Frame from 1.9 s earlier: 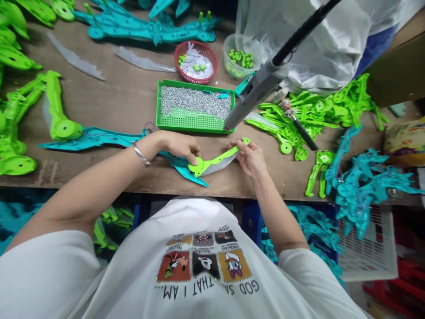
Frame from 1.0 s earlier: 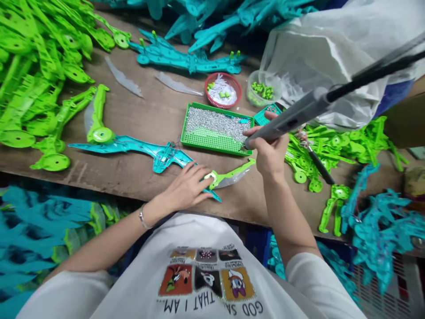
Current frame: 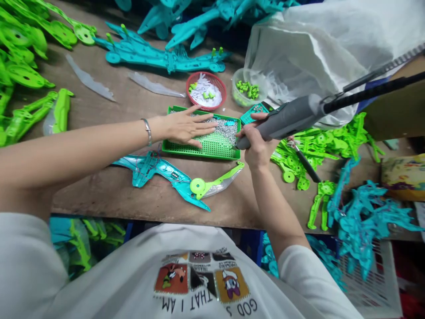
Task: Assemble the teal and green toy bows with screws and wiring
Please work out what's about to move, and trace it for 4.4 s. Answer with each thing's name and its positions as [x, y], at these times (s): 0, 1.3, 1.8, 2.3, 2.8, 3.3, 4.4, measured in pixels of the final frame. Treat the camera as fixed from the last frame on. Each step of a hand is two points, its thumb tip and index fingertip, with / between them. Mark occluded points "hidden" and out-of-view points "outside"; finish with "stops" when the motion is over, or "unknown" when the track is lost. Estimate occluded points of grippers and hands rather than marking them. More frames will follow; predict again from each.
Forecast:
grey electric screwdriver: [282, 121] [259, 121] [263, 174] [268, 151] [272, 134] [263, 125] [262, 164]
green bow limb with clear blade: [218, 183] [219, 180] [209, 184] [204, 186] [218, 180] stops
left hand: [203, 149]/[216, 135] [204, 192]/[202, 176] [206, 191]/[203, 178] [202, 191]/[204, 178] [204, 191]/[204, 176] [211, 192]/[208, 171] [215, 188]/[215, 177]
right hand: [246, 122]/[248, 119] [234, 120]/[237, 124] [222, 175]/[226, 161] unknown

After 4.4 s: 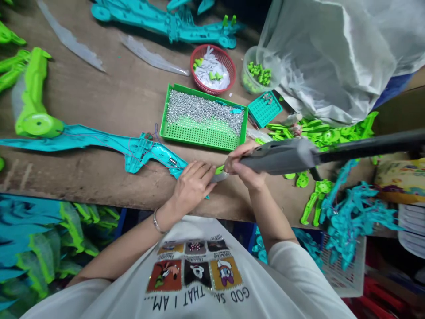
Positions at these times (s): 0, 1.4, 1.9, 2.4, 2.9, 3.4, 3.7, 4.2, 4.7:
grey electric screwdriver: [276, 159] [337, 151] [314, 147] [305, 144] [311, 150] [307, 136] [296, 140] stops
green bow limb with clear blade: [221, 172] [228, 167] [228, 167] [229, 169] [243, 182] [250, 187] stops
teal bow half with wiring: [137, 151] [137, 151] [137, 151] [137, 151] [137, 151] [172, 177] [172, 183] [174, 193] [174, 193]
left hand: [215, 180]/[216, 168] [215, 180]/[218, 168] [215, 181]/[218, 169] [217, 182]/[218, 169] [233, 199]/[233, 182] [166, 153]/[171, 150] [184, 160]/[183, 158] [180, 154]/[182, 150] [184, 181]/[191, 163]
right hand: [239, 159]/[241, 147] [297, 137]/[297, 134] [276, 139]/[277, 140] [263, 145]/[270, 130] [272, 147]/[279, 135] [259, 149]/[287, 133] [248, 176]/[253, 169] [201, 160]/[201, 160] [205, 178]/[205, 166]

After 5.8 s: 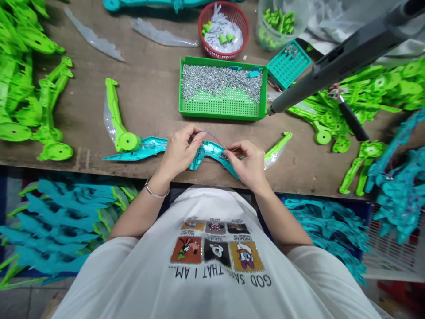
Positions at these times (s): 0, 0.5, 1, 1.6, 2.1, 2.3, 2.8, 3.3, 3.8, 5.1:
left hand: [204, 135]/[203, 139] [222, 143]/[221, 143] [212, 137]/[210, 141] [233, 158]/[232, 164] [232, 148]/[230, 153] [223, 143]/[224, 146] [203, 141]/[204, 143] [199, 143]/[200, 145] [197, 148]/[201, 145] [206, 151]/[203, 154]
right hand: [225, 151]/[226, 150] [231, 151]/[225, 149] [235, 161]/[233, 161] [235, 160]/[233, 163] [235, 159]/[229, 161] [234, 160]/[228, 159] [235, 159]/[230, 160] [208, 155]/[205, 156] [208, 148]/[203, 147] [212, 148]/[211, 149]

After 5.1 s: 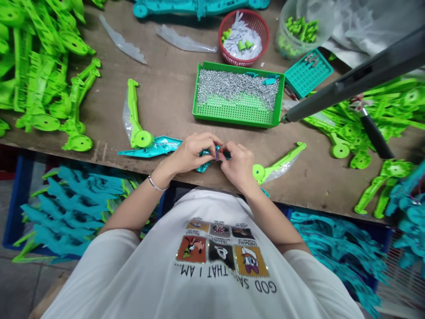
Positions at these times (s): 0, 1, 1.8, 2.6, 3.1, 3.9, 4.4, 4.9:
right hand: [221, 152]/[219, 153] [221, 152]/[224, 138] [221, 147]/[215, 148] [225, 147]/[218, 150] [225, 146]/[219, 145] [225, 147]/[215, 142] stops

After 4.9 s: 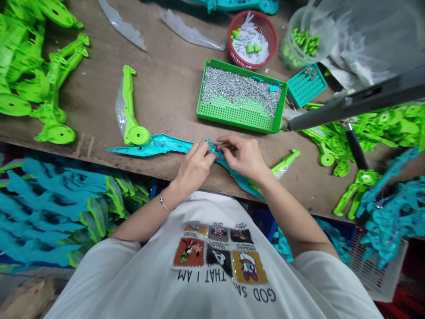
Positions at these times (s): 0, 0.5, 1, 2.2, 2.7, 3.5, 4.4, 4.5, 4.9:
left hand: [213, 155]/[213, 159] [214, 156]/[214, 159] [215, 158]/[214, 160] [170, 156]/[178, 146] [178, 146]/[184, 144] [191, 154]/[194, 149] [192, 159]/[199, 148] [207, 164]/[212, 153] [228, 174]/[231, 163]
right hand: [224, 148]/[217, 141] [219, 148]/[216, 148] [218, 151]/[215, 152] [218, 152]/[216, 151] [218, 152]/[216, 151] [227, 151]/[225, 152] stops

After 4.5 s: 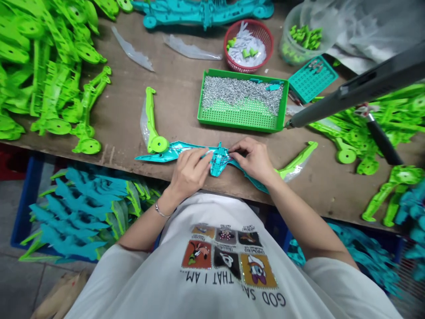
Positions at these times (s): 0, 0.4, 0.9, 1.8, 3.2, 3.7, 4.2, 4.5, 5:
teal bow cover shell: [209, 5] [209, 5] [209, 5] [209, 5] [209, 2] [214, 8] [262, 99] [297, 165] [289, 159]
left hand: [209, 166]/[214, 155] [231, 175]/[234, 164] [234, 175]/[237, 162] [214, 165]/[235, 138] [227, 169]/[229, 159] [228, 172]/[229, 160] [224, 168]/[229, 158] stops
right hand: [232, 153]/[230, 154] [232, 153]/[229, 153] [251, 148]/[240, 145] [243, 163]/[234, 163] [222, 37]/[217, 26] [216, 6]/[217, 3] unknown

